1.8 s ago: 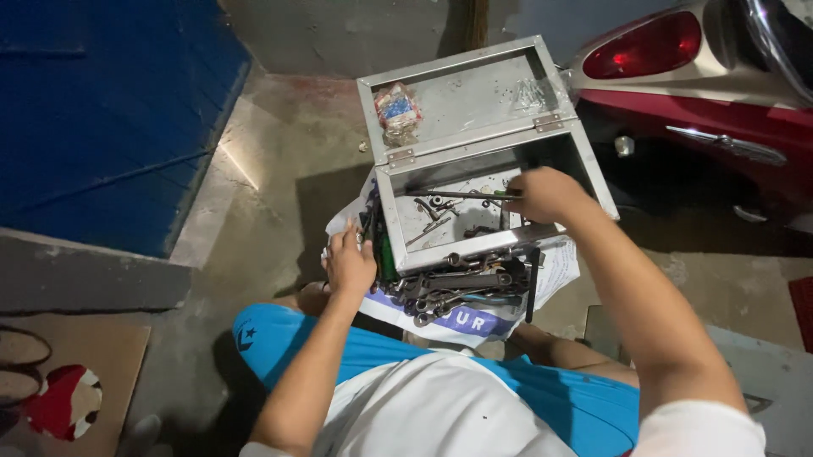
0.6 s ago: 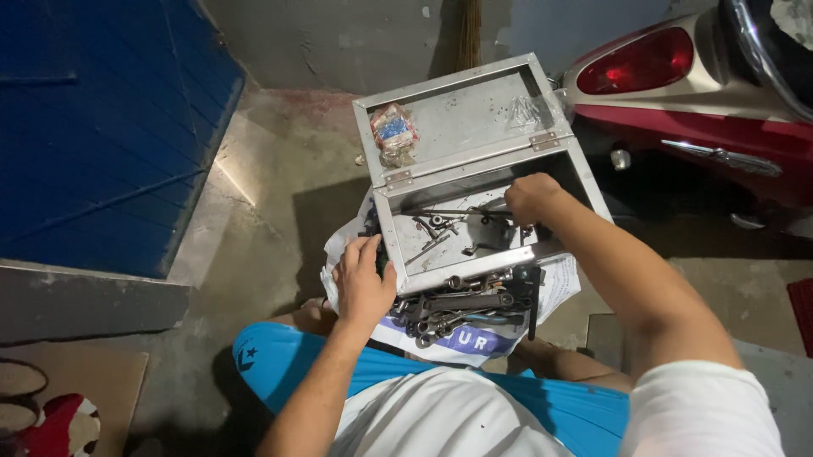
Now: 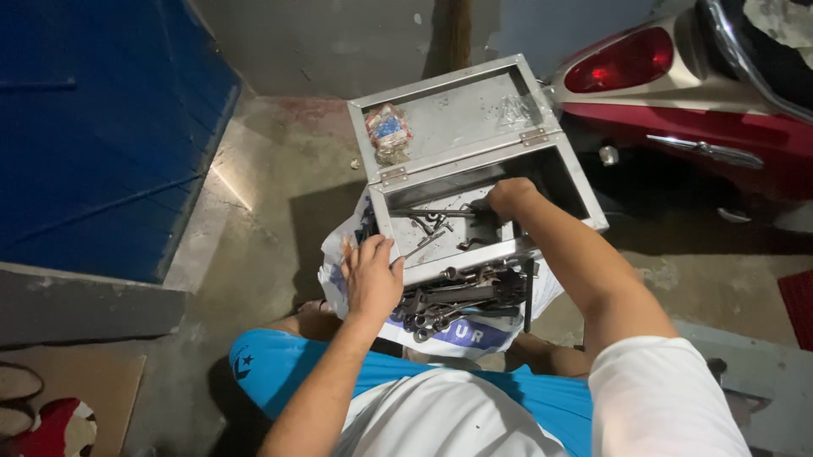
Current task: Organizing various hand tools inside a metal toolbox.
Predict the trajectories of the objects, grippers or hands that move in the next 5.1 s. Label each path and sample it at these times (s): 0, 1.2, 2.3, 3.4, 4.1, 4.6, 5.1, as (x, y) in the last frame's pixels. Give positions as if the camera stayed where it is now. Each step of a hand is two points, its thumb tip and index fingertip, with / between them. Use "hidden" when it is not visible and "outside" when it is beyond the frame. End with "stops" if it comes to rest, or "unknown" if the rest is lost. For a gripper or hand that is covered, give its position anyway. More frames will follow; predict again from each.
long flat dark blade: (445, 212) (482, 241) (406, 321) (426, 288) stops
T-handle socket wrench: (476, 213) (551, 252) (357, 251) hidden hidden hidden hidden
left hand: (402, 262)/(391, 242) (348, 239)/(343, 222) (364, 259)/(363, 263) (363, 245)/(364, 236) (476, 238)/(476, 219) (472, 243)/(480, 233) (470, 203)/(483, 183)
right hand: (503, 214)/(502, 208) (587, 270)/(585, 250) (460, 327)/(448, 327) (467, 356)/(459, 338) (521, 338)/(515, 321) (554, 350)/(550, 336) (548, 335)/(547, 319)

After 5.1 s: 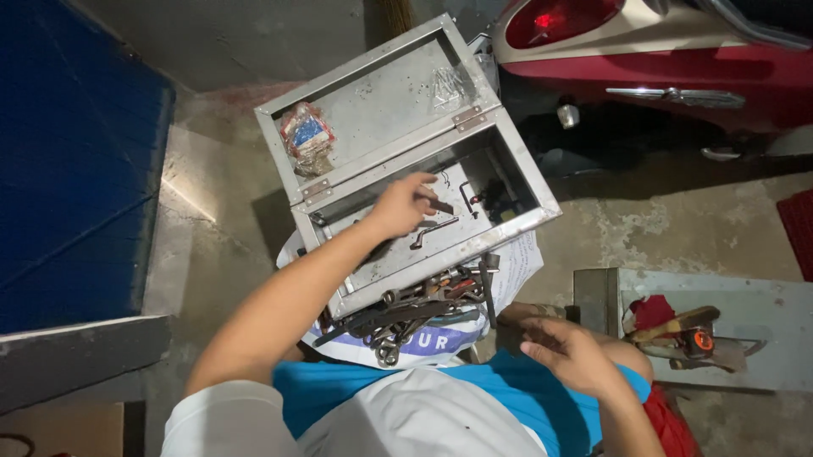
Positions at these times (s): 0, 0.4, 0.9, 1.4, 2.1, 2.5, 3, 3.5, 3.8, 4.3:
short flat metal piece: (440, 206) (483, 234) (658, 300) hidden hidden hidden hidden hidden hidden hidden
L-shaped silver socket wrench: (436, 228) (436, 228) (436, 228) (436, 228) (436, 228) (436, 228) (438, 217) (426, 223) (419, 226) (406, 232)
left hand: (423, 207)/(435, 181) (457, 219)/(474, 191) (434, 217)/(437, 190) (415, 200)/(419, 183) (472, 225)/(486, 202) (441, 202)/(450, 199) (431, 221)/(433, 216) (391, 225)/(391, 222) (383, 235)/(382, 233) (392, 248)/(383, 236)
right hand: (525, 347)/(524, 324) (511, 250)/(510, 235) (669, 282)/(665, 278) (649, 280)/(644, 285) (500, 306)/(498, 304) (493, 322)/(492, 319) (512, 335)/(510, 332) (488, 326)/(488, 324) (493, 325)/(493, 324) (503, 332)/(498, 328)

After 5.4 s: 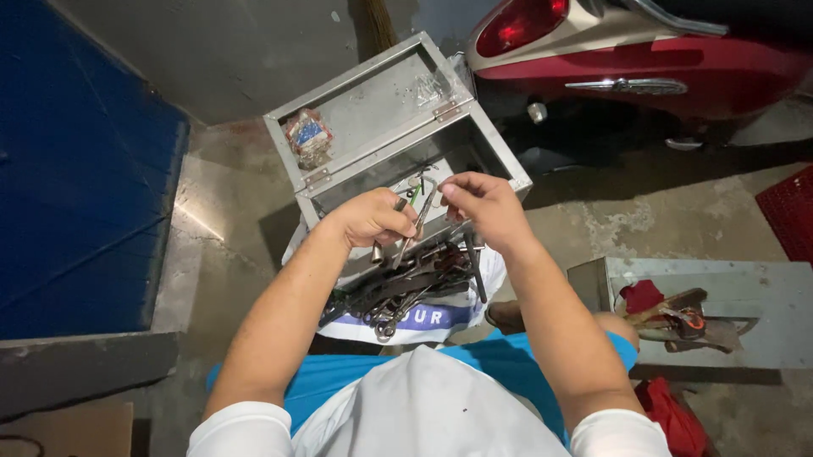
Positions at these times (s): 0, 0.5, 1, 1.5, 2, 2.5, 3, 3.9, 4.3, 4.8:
large black hex key: (432, 190) (516, 213) (482, 238) (477, 252) stops
L-shaped silver socket wrench: (412, 231) (404, 228) (254, 252) hidden hidden hidden hidden hidden hidden hidden
short silver socket tube: (387, 228) (387, 247) (252, 292) (283, 279) (305, 270) hidden hidden hidden hidden hidden
left hand: (410, 229)/(416, 230) (398, 237)/(400, 231) (271, 253)/(269, 248) (308, 255)/(302, 256) (308, 254)/(307, 261) (313, 251)/(316, 254) (321, 214)/(322, 202) (371, 230)/(373, 234) (362, 227)/(368, 223) (351, 235)/(354, 219)
right hand: (448, 189)/(442, 188) (520, 207)/(514, 206) (482, 238)/(489, 237) (502, 253)/(503, 252) (495, 254)/(498, 253) (498, 247)/(506, 232) (509, 246)/(515, 230) (525, 204)/(533, 201) (459, 200)/(465, 192) (481, 212)/(488, 209)

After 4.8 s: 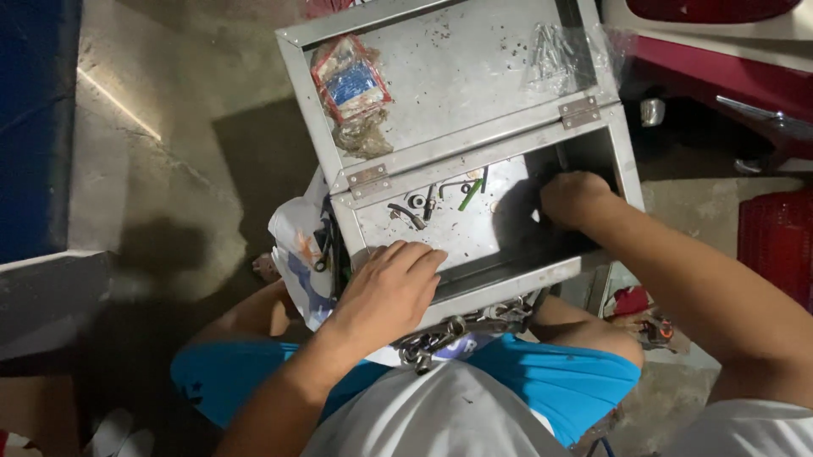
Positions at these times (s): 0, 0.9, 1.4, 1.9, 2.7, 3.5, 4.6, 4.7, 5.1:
black and yellow tape measure: hidden (747, 300) (673, 356) (642, 332) (655, 341) stops
small dark metal socket tool: hidden hidden hidden hidden hidden (483, 177) (438, 210) (449, 209) (496, 282)
left hand: (435, 284)/(441, 259) (467, 288)/(465, 252) (397, 292)/(384, 260) (409, 306)/(397, 278) (501, 233)/(515, 206) (466, 199)/(472, 194) (438, 230)/(438, 204) (445, 235)/(448, 204) (491, 304)/(507, 257)
right hand: (554, 214)/(561, 210) (744, 317)/(768, 337) (675, 364)/(671, 359) (635, 342)/(632, 336) (645, 377)/(635, 378) (696, 358)/(706, 348) outside outside (588, 381)/(626, 340)

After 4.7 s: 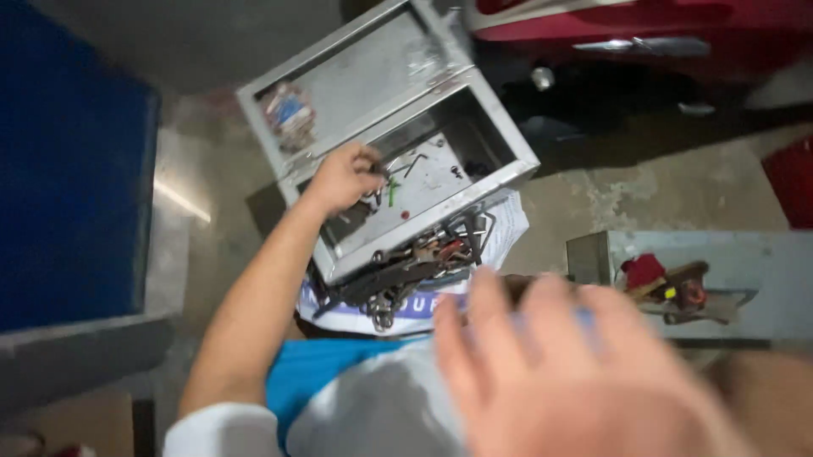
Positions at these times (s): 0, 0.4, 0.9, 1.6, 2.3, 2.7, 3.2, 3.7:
small dark metal socket tool: (377, 168) (380, 176) (521, 173) (491, 228) (493, 210) (483, 214) stops
left hand: (377, 186)/(376, 164) (375, 187)/(383, 157) (373, 218)/(360, 169) (319, 242)/(303, 209) (333, 225)/(319, 197) (350, 199)/(345, 177) (398, 171)/(397, 169) (387, 184)/(391, 181)
right hand: (487, 354)/(464, 263) (430, 205)/(428, 156) (508, 187)/(517, 166) (479, 232)/(486, 220) (485, 213)/(493, 204) (487, 215)/(494, 208) (496, 206)/(497, 203) (508, 207)/(504, 207)

